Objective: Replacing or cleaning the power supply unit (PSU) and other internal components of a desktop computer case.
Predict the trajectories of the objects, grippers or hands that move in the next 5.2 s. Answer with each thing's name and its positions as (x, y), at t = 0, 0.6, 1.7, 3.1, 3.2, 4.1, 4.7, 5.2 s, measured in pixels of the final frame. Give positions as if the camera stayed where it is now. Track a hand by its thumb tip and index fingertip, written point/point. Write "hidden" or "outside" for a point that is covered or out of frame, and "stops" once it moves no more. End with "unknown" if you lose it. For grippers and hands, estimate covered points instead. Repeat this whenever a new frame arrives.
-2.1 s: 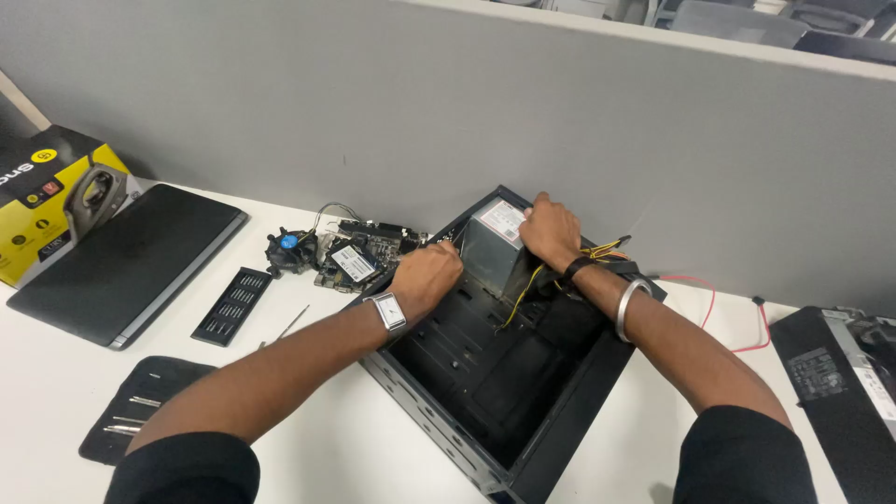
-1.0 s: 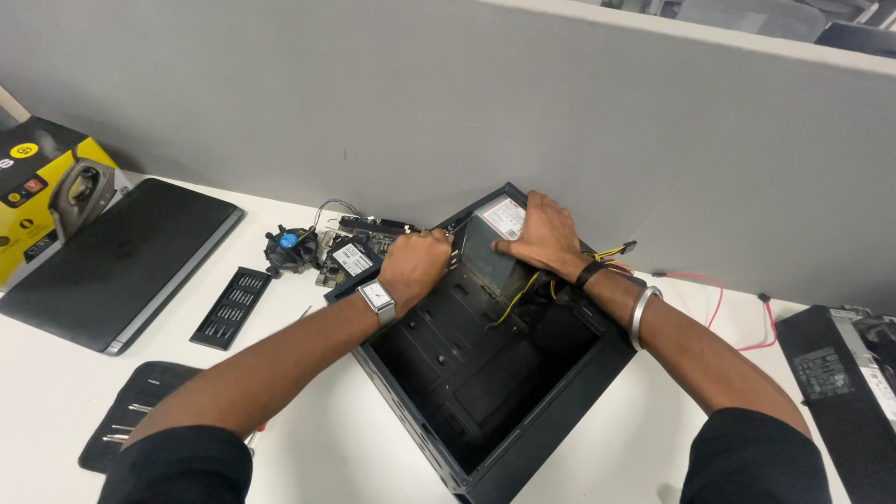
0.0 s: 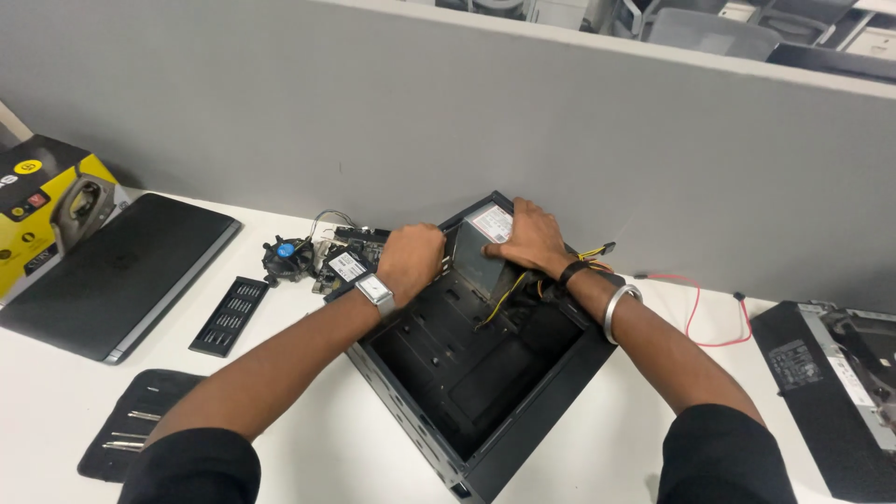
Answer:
black open computer case: (473, 343) (474, 342) (472, 341) (476, 348) (478, 347) (476, 352) (519, 356) (528, 360)
blue-handled screwdriver: (445, 238) (447, 238) (444, 238) hidden hidden (446, 239) (360, 269) (256, 404)
left hand: (435, 247)/(428, 247) (427, 246)/(418, 245) (434, 254)/(430, 248) (430, 249)/(426, 246) (432, 250)/(431, 244) (446, 238)/(433, 250) (345, 265)/(357, 291) (242, 414)/(252, 408)
right hand: (485, 253)/(516, 214) (484, 254)/(516, 215) (487, 252)/(515, 214) (487, 256)/(514, 213) (488, 256)/(514, 213) (490, 260)/(516, 224) (493, 269)/(508, 218) (499, 272)/(522, 223)

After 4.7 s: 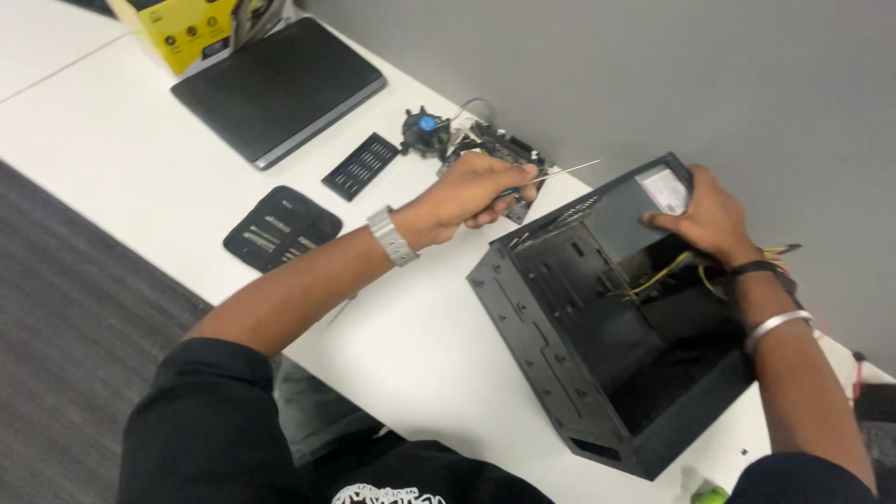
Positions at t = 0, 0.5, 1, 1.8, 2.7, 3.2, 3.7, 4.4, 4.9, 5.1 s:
black open computer case: (630, 315) (634, 322) (633, 326) (655, 350) (624, 318) (623, 316) (618, 313) (619, 315) (618, 329) (620, 333)
blue-handled screwdriver: (539, 179) (384, 266) (411, 313) stops
red-handled screwdriver: (369, 283) (369, 283) (369, 283) (369, 283) (376, 275) (360, 265) (390, 249) (470, 263) (382, 238) (323, 231)
left hand: (532, 171)/(528, 201) (376, 271)/(382, 268) (359, 263)/(358, 257) (253, 232)/(255, 228) (379, 276)/(373, 264) (367, 264)/(359, 259) (364, 220)/(338, 218) (420, 233)/(415, 231) (320, 229)/(317, 235) (262, 234)/(260, 238)
right hand: (645, 222)/(685, 172) (645, 226)/(695, 182) (643, 231)/(690, 191) (664, 246)/(682, 251) (636, 228)/(680, 177) (636, 226)/(680, 175) (634, 227)/(679, 178) (651, 199)/(673, 177) (654, 209)/(669, 204) (656, 213)/(671, 206)

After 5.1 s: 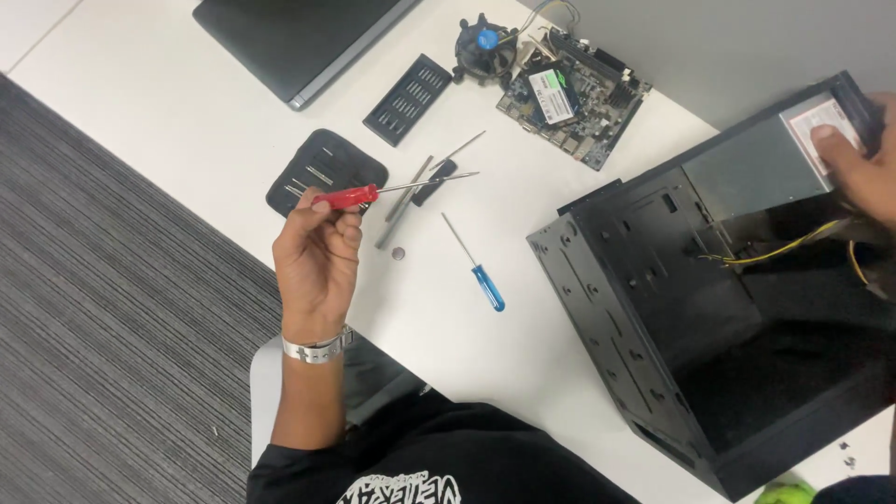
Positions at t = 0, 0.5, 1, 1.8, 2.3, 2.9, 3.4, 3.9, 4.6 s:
black open computer case: (735, 287) (756, 273) (789, 276) (767, 279) (768, 281) (763, 283) (745, 281) (729, 273) (729, 290)
red-handled screwdriver: (388, 189) (609, 194) (764, 123) (769, 120) (751, 125) (752, 128) (755, 124) (715, 146) (361, 189)
left hand: (322, 202)/(321, 207) (534, 194)/(516, 195) (709, 120)/(695, 117) (723, 151)/(725, 140) (699, 161)/(700, 151) (700, 159)/(700, 153) (707, 150)/(705, 145) (688, 147)/(665, 156) (369, 202)/(359, 199)
right hand: (820, 134)/(843, 122) (853, 109)/(893, 59) (822, 118)/(809, 125) (867, 111)/(887, 113) (850, 119)/(877, 107) (848, 121)/(875, 109) (819, 134)/outside (766, 155)/(864, 107) (769, 169)/(784, 162)

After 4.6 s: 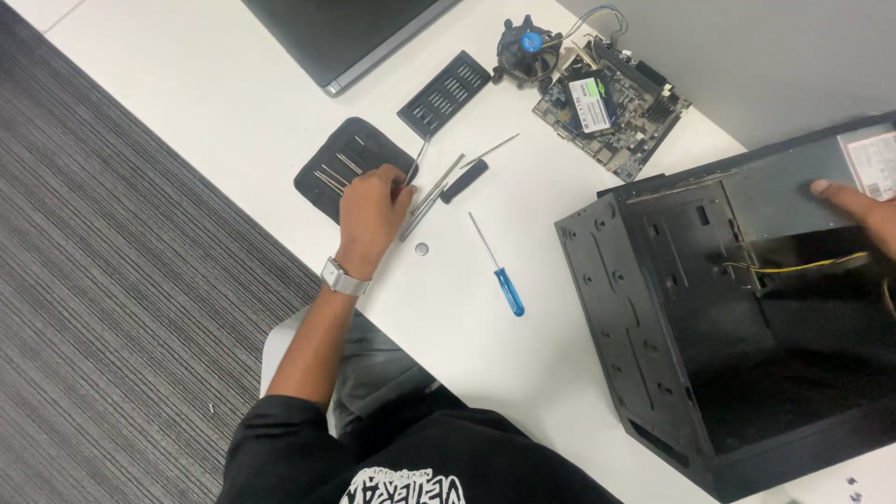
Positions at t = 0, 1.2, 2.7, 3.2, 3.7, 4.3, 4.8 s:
black open computer case: (749, 308) (751, 325) hidden (772, 315) (772, 321) (767, 323) (787, 314)
red-handled screwdriver: (409, 175) (430, 226) stops
silver precision screwdriver handle: (421, 214) (439, 216) (788, 212) (724, 240) (722, 245) (727, 246) (768, 238)
left hand: (413, 189)/(402, 185) (442, 231)/(431, 211) (783, 223)/(811, 211) (722, 247)/(734, 238) (721, 259)/(741, 236) (721, 260)/(743, 238) (775, 262)/(770, 254)
right hand: (805, 192)/(818, 187) (827, 206)/(865, 204) unknown

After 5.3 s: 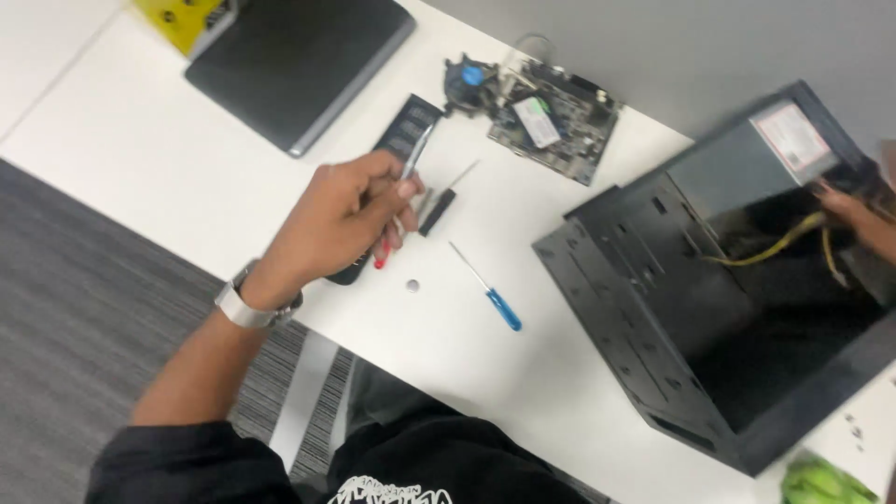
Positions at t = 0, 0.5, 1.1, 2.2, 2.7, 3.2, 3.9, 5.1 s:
black open computer case: (735, 273) (701, 278) stops
silver precision screwdriver handle: (413, 158) (388, 323) (408, 301) (419, 301) (373, 239) (436, 239) (528, 348) (766, 274)
black screwdriver bit tray: (406, 136) (406, 136) (406, 136) (406, 136) (406, 136) (388, 150) (479, 230) (633, 245)
small silver screwdriver bit: (433, 125) (383, 298) (400, 277) (408, 231) hidden hidden hidden (475, 227)
left hand: (414, 187)/(415, 199) (380, 337)/(383, 326) (408, 315)/(401, 319) (418, 313)/(410, 320) (370, 260)/(364, 245) (383, 177)/(351, 144) (453, 259)/(464, 234) (619, 287)/(610, 243)
right hand: (826, 193)/(814, 192) (421, 321)/(418, 296) (420, 268)/(416, 276) (425, 237)/(432, 232) (365, 240)/(365, 241) (437, 231)/(431, 231) (524, 345)/(534, 328) (772, 274)/(782, 230)

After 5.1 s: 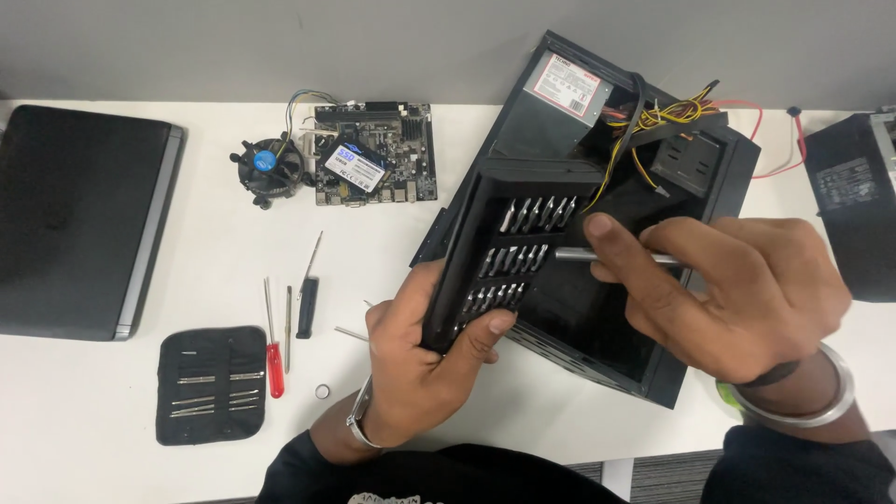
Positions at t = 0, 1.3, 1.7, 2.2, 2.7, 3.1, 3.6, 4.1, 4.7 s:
silver precision screwdriver handle: (609, 256) (593, 247) (592, 232) (566, 178) (554, 217) (554, 204) (643, 167) (593, 237) (564, 284)
black screwdriver bit tray: (511, 252) (523, 249) (525, 247) (494, 200) (489, 200) (499, 207) (235, 223) (214, 251) (204, 287)
small silver screwdriver bit: (542, 256) (552, 249) (558, 252) (530, 200) (525, 196) (528, 198) hidden hidden (530, 299)
left hand: (506, 313)/(484, 273) (520, 306)/(493, 259) (524, 302)/(502, 254) (496, 240)/(497, 223) (494, 232)/(493, 223) (499, 237)/(500, 227) (248, 229)/(244, 234) (210, 255)/(205, 279) (453, 306)/(455, 251)
right hand: (616, 250)/(602, 220) (634, 267)/(605, 231) (649, 240)/(613, 206) (571, 187)/(570, 173) (554, 205)/(532, 176) (570, 192)/(542, 186) (612, 183)/(613, 177) (576, 239)/(578, 231) (542, 311)/(534, 323)

